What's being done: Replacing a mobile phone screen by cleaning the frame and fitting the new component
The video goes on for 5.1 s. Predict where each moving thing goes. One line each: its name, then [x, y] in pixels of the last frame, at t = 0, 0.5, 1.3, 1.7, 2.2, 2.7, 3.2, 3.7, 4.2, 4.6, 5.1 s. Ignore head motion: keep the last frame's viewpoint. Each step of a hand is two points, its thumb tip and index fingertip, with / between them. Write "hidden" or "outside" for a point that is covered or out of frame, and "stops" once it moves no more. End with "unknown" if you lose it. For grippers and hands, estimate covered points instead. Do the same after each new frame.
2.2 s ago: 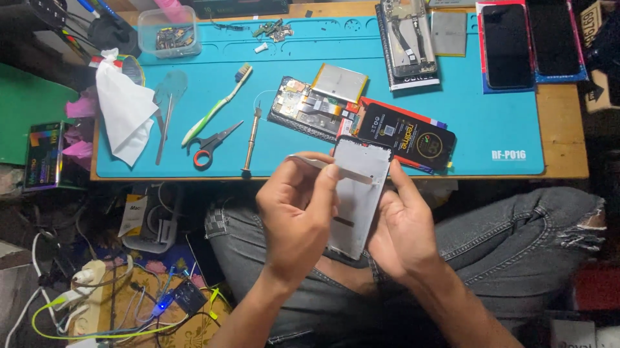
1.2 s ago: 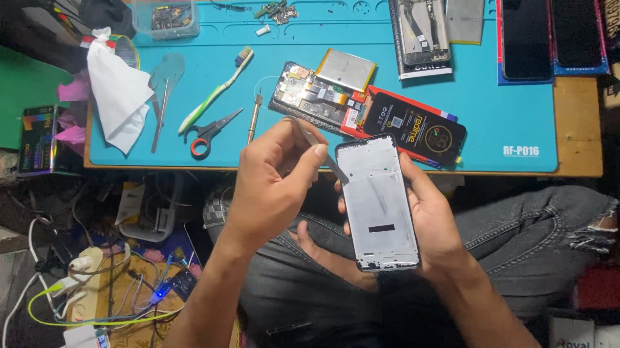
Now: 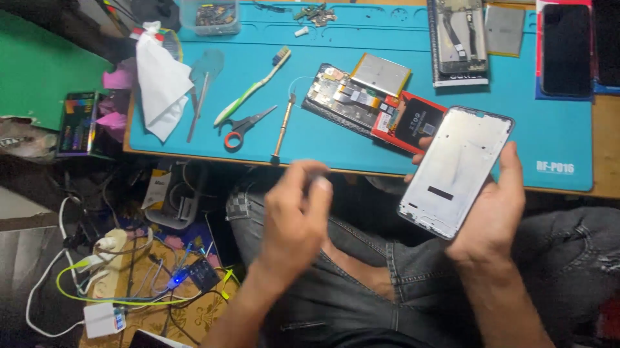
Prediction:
silver phone mid-frame: [456, 172] [471, 188] [463, 203] [411, 190] [456, 189] [460, 199] [540, 178] [527, 184] [422, 201] [409, 188] [438, 199]
curved metal tweezers: [258, 108] [229, 87] [227, 98] stops
green and white toothbrush: [252, 89] [252, 89] [253, 88] [251, 74] [348, 165] [462, 206] [476, 246] [302, 144] [238, 95] [244, 108] [244, 108]
left hand: [321, 182]/[326, 173] [241, 101]/[237, 95] [233, 102]/[230, 94] [241, 83]/[239, 82] [334, 190]/[345, 165] [428, 231]/[455, 203] [440, 271]/[474, 246] [297, 162]/[298, 144] [259, 110]/[256, 94] [387, 206]/[384, 193] [412, 216]/[415, 201]
right hand: [510, 143]/[444, 123] [519, 154]/[457, 140] [504, 172]/[441, 156] [436, 181]/[431, 151] [510, 152]/[442, 145] [502, 169]/[435, 166] [607, 170]/[535, 134] [579, 156]/[517, 133] [453, 173]/[398, 162] [445, 170]/[404, 162] [461, 200]/[459, 182]

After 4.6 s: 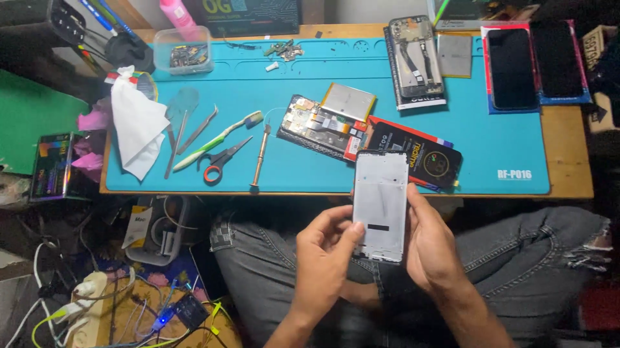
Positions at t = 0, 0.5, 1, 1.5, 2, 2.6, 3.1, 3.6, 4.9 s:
silver phone mid-frame: [381, 205] [404, 213] [417, 214] [400, 220] [404, 202] [392, 189] [393, 177] [508, 108] [495, 158]
left hand: [361, 224]/[358, 212] [385, 233]/[387, 217] [399, 233]/[401, 217] [401, 237]/[418, 234] [375, 231]/[382, 217] [371, 221]/[374, 203] [346, 209]/[350, 194] [324, 178]/[322, 168] [323, 178]/[323, 168]
right hand: [411, 186]/[375, 180] [429, 213]/[427, 195] [448, 207]/[441, 197] [422, 212]/[422, 183] [435, 196]/[436, 182] [416, 212]/[410, 198] [417, 213]/[414, 195] [528, 142]/[526, 130] [529, 168]/[527, 168]

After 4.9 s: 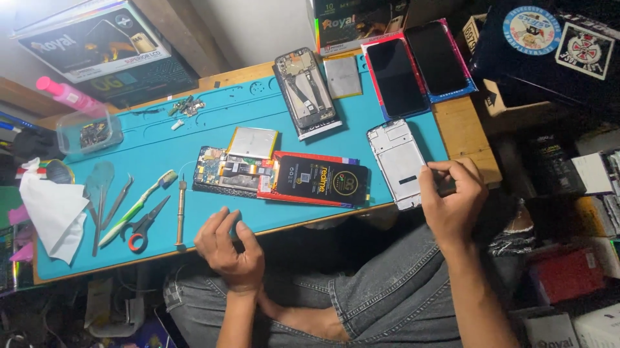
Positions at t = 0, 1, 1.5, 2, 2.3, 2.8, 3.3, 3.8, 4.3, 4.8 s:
black phone with exposed flex cables: [395, 77] [395, 77] [395, 77] [395, 77] [395, 77] [392, 70] [428, 67] [392, 62] [396, 77] [396, 77]
right hand: [427, 169]/[426, 169] [425, 163]/[422, 170] [441, 115]/[436, 121] [432, 109]/[429, 105] [395, 86]/[419, 62] [379, 87]/[398, 82] [434, 36]/[405, 61] [372, 68]/[409, 61] [439, 51]/[453, 62] [423, 63]/[452, 52]

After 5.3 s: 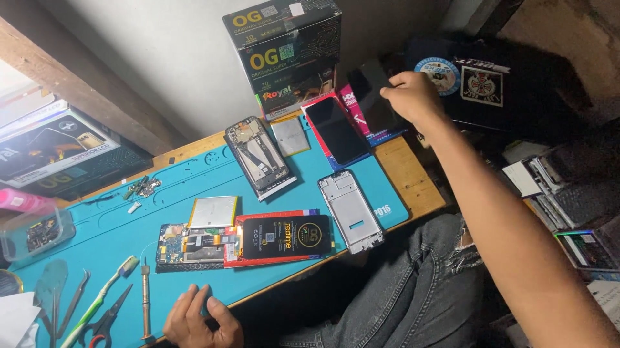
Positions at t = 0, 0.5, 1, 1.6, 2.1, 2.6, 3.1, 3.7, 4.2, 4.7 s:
curved metal tweezers: [73, 304] [73, 304] [73, 304] [73, 304] [73, 304] [73, 304] [83, 290] [53, 286] [63, 282] [63, 282]
green and white toothbrush: [97, 305] [97, 305] [97, 305] [97, 305] [97, 305] [97, 305] [99, 297] [37, 319] stops
black and red scissors: [106, 322] [106, 322] [106, 322] [106, 322] [106, 322] [106, 322] [87, 330] [62, 342] [60, 325] [60, 325]
slim metal screwdriver: [146, 304] [146, 304] [146, 304] [146, 304] [146, 304] [146, 304] [127, 292] [60, 307] [71, 293] [71, 293]
black phone with exposed white battery: [376, 97] [433, 109] [437, 117] [371, 94] [364, 101] [299, 180] [193, 312] outside outside outside
left hand: [212, 298]/[204, 290] [210, 299]/[205, 290] [209, 300]/[203, 290] [208, 302]/[204, 291] [208, 302]/[205, 292] [181, 313]/[169, 308] [106, 316]/[103, 311] outside outside outside
right hand: [382, 89]/[389, 82] [429, 96]/[406, 111] [428, 109]/[402, 117] [368, 105]/[382, 78] [373, 106]/[382, 87] [339, 170]/[329, 147] [263, 277]/[260, 237] [208, 304]/[205, 257] [123, 325]/[125, 287] [134, 303]/[129, 268]

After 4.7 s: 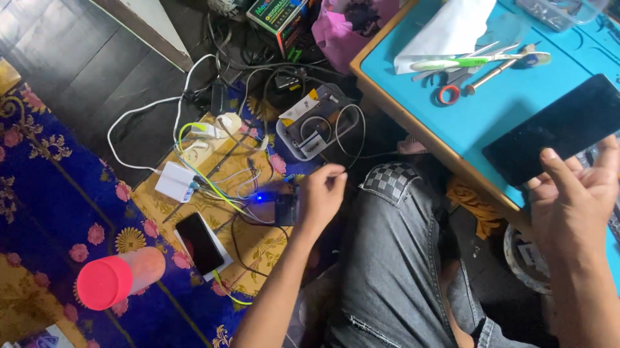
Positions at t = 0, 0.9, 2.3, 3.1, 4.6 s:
black phone with exposed white battery: [557, 129] [536, 146] stops
blue charging cable: hidden [263, 186] [212, 103] [242, 144] [228, 160]
left hand: [342, 175]/[346, 171] [264, 183]/[265, 179] [221, 111]/[225, 113] [245, 154]/[250, 163] [211, 167]/[210, 177]
right hand: [543, 151]/[586, 125] [544, 157]/[556, 193] [536, 155]/[551, 197] [537, 157]/[555, 185] [508, 201]/[527, 167]

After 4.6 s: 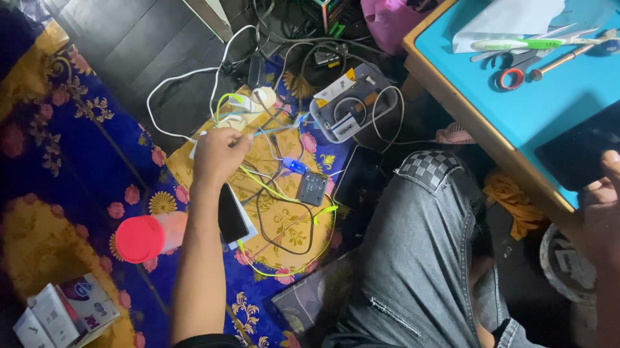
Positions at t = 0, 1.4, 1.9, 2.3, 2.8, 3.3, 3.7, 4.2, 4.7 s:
black phone with exposed white battery: [591, 145] [601, 137] [604, 140] [597, 138] outside outside outside outside outside
blue charging cable: [263, 133] hidden [280, 13] [279, 45] [499, 113] [564, 141] [576, 138] [565, 140] [546, 139]
right hand: [550, 203]/[579, 168] [602, 157]/[617, 185] [605, 159]/outside [603, 158]/[618, 189] [609, 144]/outside outside outside outside [616, 141]/outside

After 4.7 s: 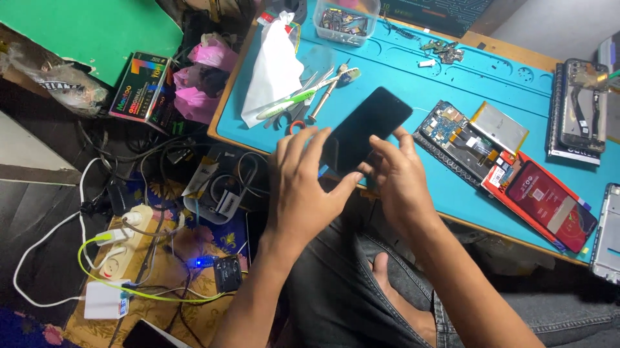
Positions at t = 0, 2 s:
right hand: [378, 142]/[388, 126] outside

